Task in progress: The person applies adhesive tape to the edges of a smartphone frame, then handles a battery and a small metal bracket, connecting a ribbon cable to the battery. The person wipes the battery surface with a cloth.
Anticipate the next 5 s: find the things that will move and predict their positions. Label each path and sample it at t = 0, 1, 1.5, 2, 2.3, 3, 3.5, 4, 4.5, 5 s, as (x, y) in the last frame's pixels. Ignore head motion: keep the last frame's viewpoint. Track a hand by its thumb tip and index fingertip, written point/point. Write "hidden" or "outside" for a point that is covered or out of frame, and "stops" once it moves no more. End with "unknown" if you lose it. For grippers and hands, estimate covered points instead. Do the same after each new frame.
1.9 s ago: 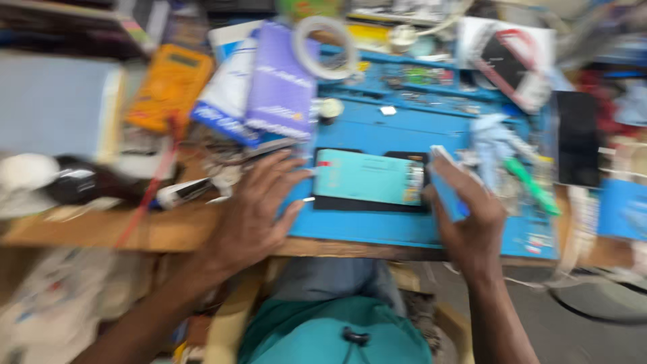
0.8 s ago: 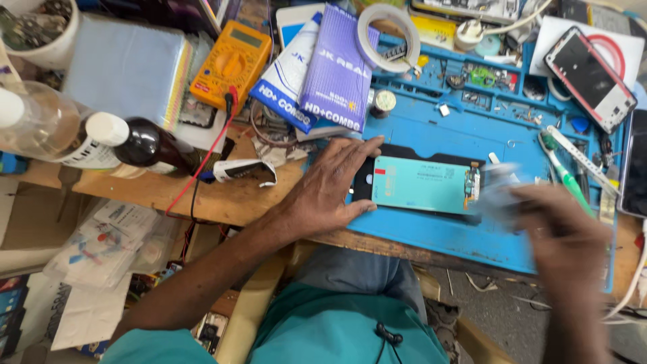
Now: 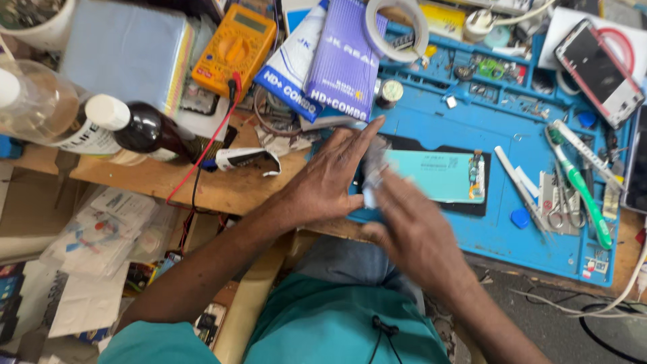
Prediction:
light blue cleaning cloth: (374, 170) (525, 206) (525, 206) (525, 206) (549, 206) (388, 165) (386, 224) (491, 177) (451, 163) (528, 185)
left hand: (367, 205)/(380, 115) (370, 235)/(383, 193) (371, 236)/(383, 192) (375, 216)/(376, 134) (378, 205)/(375, 119) (376, 200)/(369, 114) (363, 213)/(378, 125) (373, 198)/(388, 135) (372, 197)/(387, 130) (377, 199)/(393, 123)
right hand: (384, 227)/(393, 194) (408, 178)/(392, 164) (399, 159)/(398, 150) (519, 214)/(546, 183) (549, 219)/(557, 206) (402, 194)/(381, 168) (407, 221)/(394, 200) (482, 200)/(476, 176) (439, 173)/(433, 151) (525, 197)/(519, 178)

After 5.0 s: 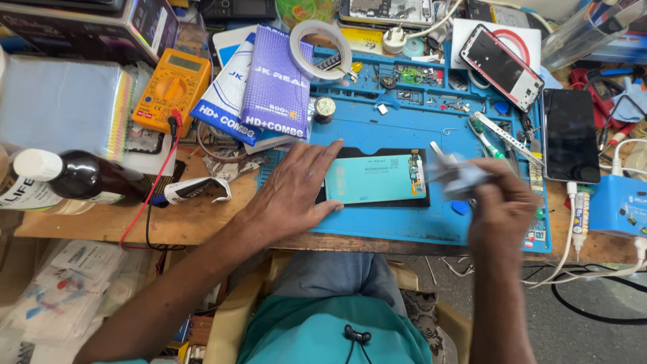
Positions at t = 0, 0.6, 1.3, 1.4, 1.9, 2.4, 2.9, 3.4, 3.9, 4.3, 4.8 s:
teal phone display panel: (375, 179) (376, 166) (373, 158) (371, 158) (356, 149) (354, 156) (350, 141) (217, 113) (224, 91) (119, 80) (211, 76)
light blue cleaning cloth: (457, 176) (428, 168) (400, 160) (401, 156) (378, 192) (381, 174) (351, 182) (419, 128) stops
purple JK Real box: (278, 84) (278, 84) (278, 84) (278, 84) (278, 84) (278, 84) (278, 84) (278, 84) (258, 54) (207, 48) (174, 45)
blue and white HD+ Combo box: (228, 96) (228, 96) (228, 96) (228, 96) (228, 96) (228, 96) (228, 96) (235, 70) (241, 46) (245, 29) (241, 28)
left hand: (337, 211)/(338, 138) (344, 163)/(342, 113) (366, 162)/(361, 140) (363, 158)/(358, 136) (355, 153)/(351, 131) (303, 139)/(360, 117) (298, 142)/(364, 127) (194, 101)/(227, 94) (209, 66)/(236, 74) (107, 63)/(124, 55) (208, 60)/(188, 27)
right hand: (468, 187)/(459, 170) (403, 167)/(408, 165) (400, 156)/(409, 141) (397, 159)/(408, 140) (384, 161)/(397, 134) (398, 201)/(399, 173) (332, 239)/(338, 163) (340, 147)/(336, 103) (279, 130)/(255, 98) (270, 123)/(240, 89) (482, 95)/(505, 46)

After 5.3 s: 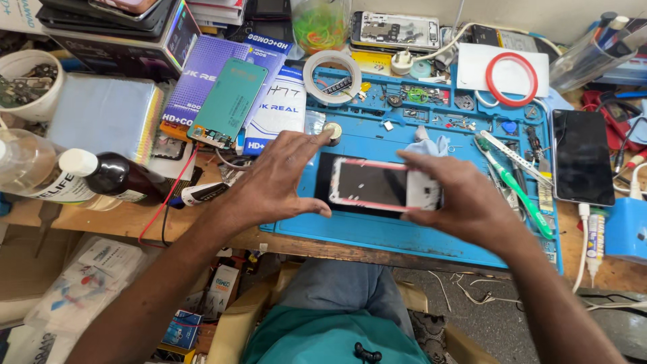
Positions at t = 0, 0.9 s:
left hand: (329, 219)/(331, 129) (315, 159)/(319, 105)
right hand: (413, 217)/(409, 152) (481, 169)/(479, 139)

